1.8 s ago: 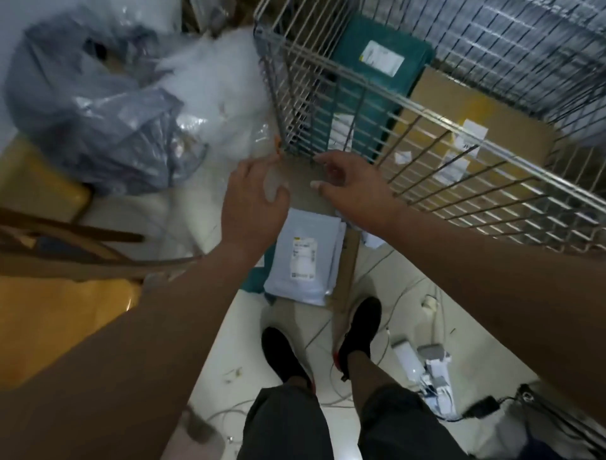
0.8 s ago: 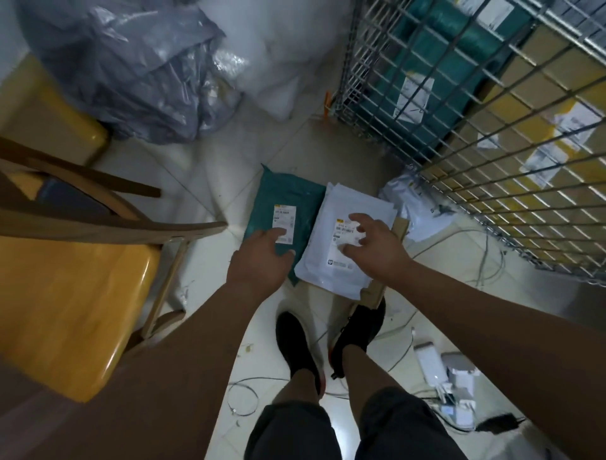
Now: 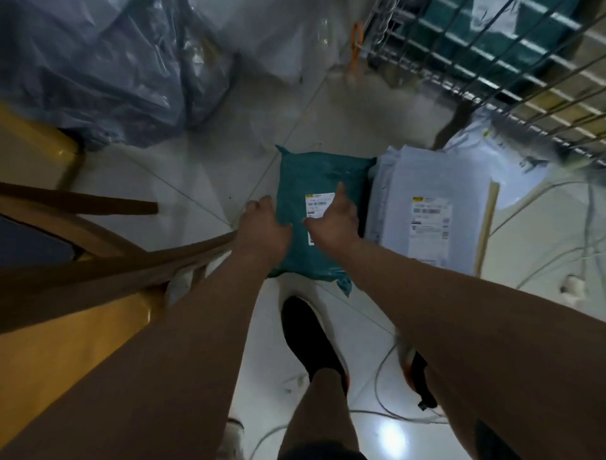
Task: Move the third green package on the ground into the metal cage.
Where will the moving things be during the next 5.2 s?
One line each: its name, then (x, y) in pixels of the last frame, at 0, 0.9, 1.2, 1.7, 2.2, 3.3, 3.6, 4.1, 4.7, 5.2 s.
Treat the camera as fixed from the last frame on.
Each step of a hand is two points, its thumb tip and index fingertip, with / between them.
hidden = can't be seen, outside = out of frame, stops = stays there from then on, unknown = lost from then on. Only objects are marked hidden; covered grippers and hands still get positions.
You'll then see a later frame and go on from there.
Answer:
green plastic mailer package: (320, 213) (305, 217) (300, 214) (273, 171) hidden hidden hidden hidden outside outside
left hand: (287, 223)/(268, 205) (302, 216)/(258, 200) (290, 210)/(254, 201) (265, 164)/(198, 158) unknown
right hand: (304, 218)/(345, 184) (309, 219)/(348, 204) (291, 222)/(328, 213) (286, 185)/(342, 139) unknown

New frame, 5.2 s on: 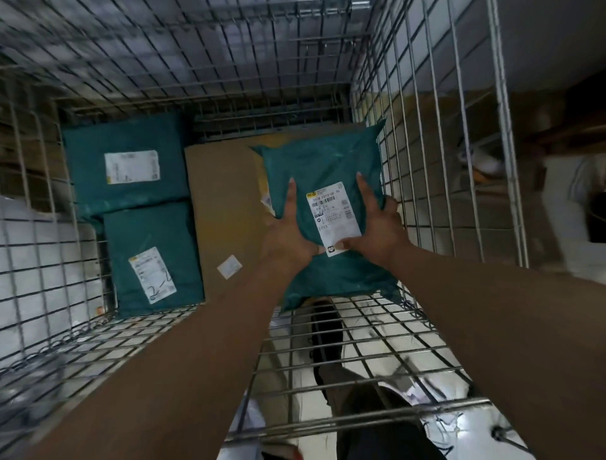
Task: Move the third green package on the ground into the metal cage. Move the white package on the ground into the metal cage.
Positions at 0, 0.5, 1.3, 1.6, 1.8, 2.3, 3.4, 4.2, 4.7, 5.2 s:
green plastic mailer package: (329, 216) (340, 223) (349, 184) stops
white mailer package with shipping label: (244, 432) (244, 432) (244, 432) (244, 432) (244, 432) (244, 432) (207, 427) outside hidden hidden
left hand: (329, 249)/(290, 175) (335, 255)/(310, 197) (128, 326)/(109, 267) outside outside outside (208, 455)/(166, 432) outside unknown
right hand: (337, 245)/(364, 173) (346, 249)/(371, 192) (103, 315)/(100, 240) outside outside outside (207, 452)/(206, 404) outside unknown

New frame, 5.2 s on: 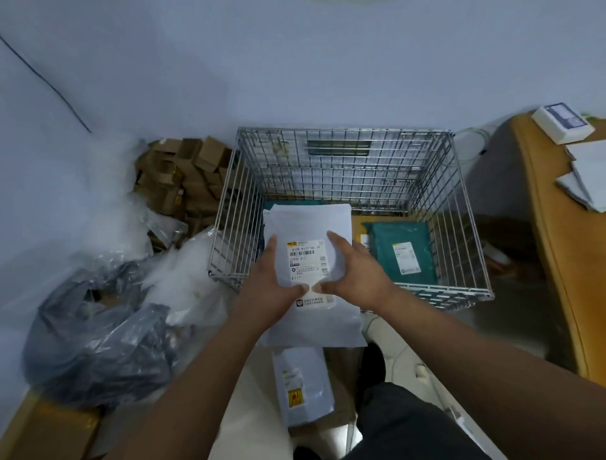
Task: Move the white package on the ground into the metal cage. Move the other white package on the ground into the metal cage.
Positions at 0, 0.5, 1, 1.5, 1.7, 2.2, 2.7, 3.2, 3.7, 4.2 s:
white mailer package with shipping label: (311, 273) (313, 218) (292, 242) (281, 256) (279, 265) (278, 271) (277, 265) stops
left hand: (307, 286)/(271, 234) (309, 219)/(291, 192) (282, 244)/(270, 224) (276, 267)/(271, 236) (275, 276)/(270, 245) (276, 278)/(274, 248) (272, 253)/(270, 228) (286, 258)/(277, 241) (276, 300)/(268, 280) (283, 382)/(269, 352)
right hand: (315, 289)/(333, 230) (318, 218)/(332, 181) (291, 245)/(304, 217) (279, 267)/(286, 235) (278, 273)/(282, 243) (279, 281)/(283, 251) (287, 253)/(289, 226) (288, 258)/(286, 231) (283, 290)/(276, 261) (297, 376)/(291, 340)

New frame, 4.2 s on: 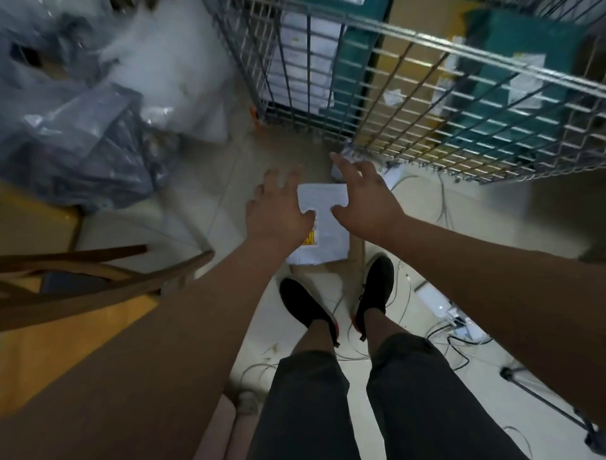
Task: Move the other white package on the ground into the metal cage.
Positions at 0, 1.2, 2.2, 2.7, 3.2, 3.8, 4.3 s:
wide white mailer with yellow sticker: (320, 224) (316, 221) (288, 150) (338, 23) outside outside (420, 59)
left hand: (313, 211)/(297, 167) (312, 233)/(293, 198) (275, 176)/(210, 79) (345, 14)/outside outside outside (459, 46)/outside
right hand: (336, 208)/(336, 155) (320, 233)/(331, 197) (300, 180)/(324, 74) (405, 24)/outside outside outside (445, 67)/(470, 13)

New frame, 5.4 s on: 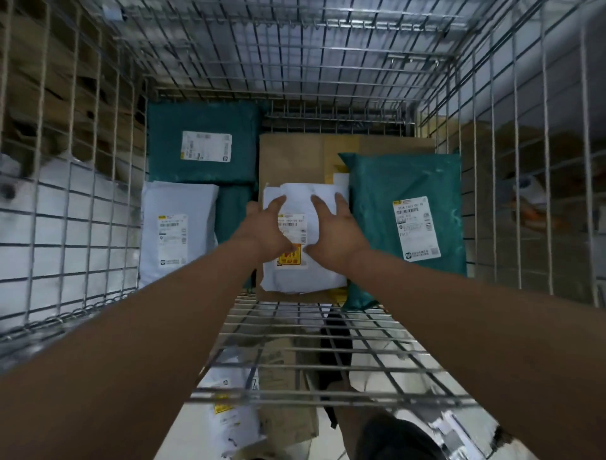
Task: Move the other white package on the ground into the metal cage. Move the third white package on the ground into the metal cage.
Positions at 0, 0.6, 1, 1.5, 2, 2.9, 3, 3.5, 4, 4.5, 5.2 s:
narrow white mailer with yellow sticker: (232, 403) (232, 403) (232, 403) (232, 403) (232, 403) (228, 396) (230, 396) (222, 440) outside outside outside
left hand: (295, 248)/(280, 195) (167, 363)/(145, 275) outside outside (216, 449)/(188, 419) (191, 436)/(184, 416) (191, 438)/(185, 418) outside outside unknown
right hand: (305, 246)/(317, 193) (201, 380)/(210, 246) outside outside (227, 447)/(223, 398) (197, 428)/(204, 390) (200, 429)/(204, 389) outside/(185, 437) outside unknown

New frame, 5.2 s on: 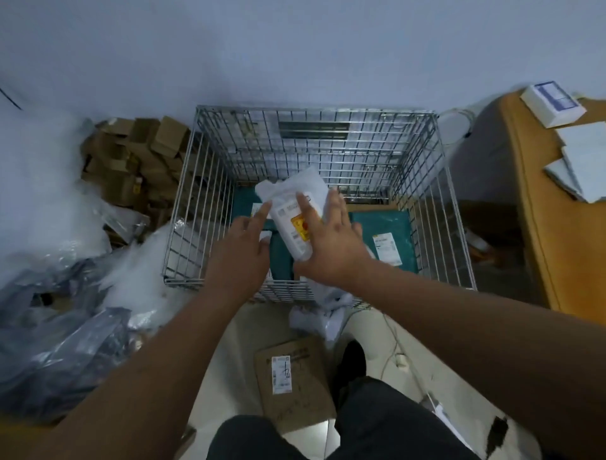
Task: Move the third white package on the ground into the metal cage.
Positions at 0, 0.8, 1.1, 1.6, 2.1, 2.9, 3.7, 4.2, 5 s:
narrow white mailer with yellow sticker: (308, 232) (282, 216) (303, 229) (315, 250) (318, 255) (315, 252) (277, 248) (276, 248) (263, 247)
left hand: (267, 237)/(266, 200) (241, 205)/(246, 180) (263, 214)/(269, 192) (300, 229)/(306, 214) (293, 237)/(297, 220) (282, 241)/(287, 223) (256, 240)/(258, 222) (257, 242)/(260, 225) (252, 233)/(258, 214)
right hand: (292, 265)/(304, 192) (284, 244)/(281, 197) (310, 255)/(296, 215) (323, 261)/(296, 260) (325, 266)/(301, 263) (297, 261)/(309, 236) (262, 253)/(270, 233) (263, 257)/(271, 235) (261, 247)/(262, 225)

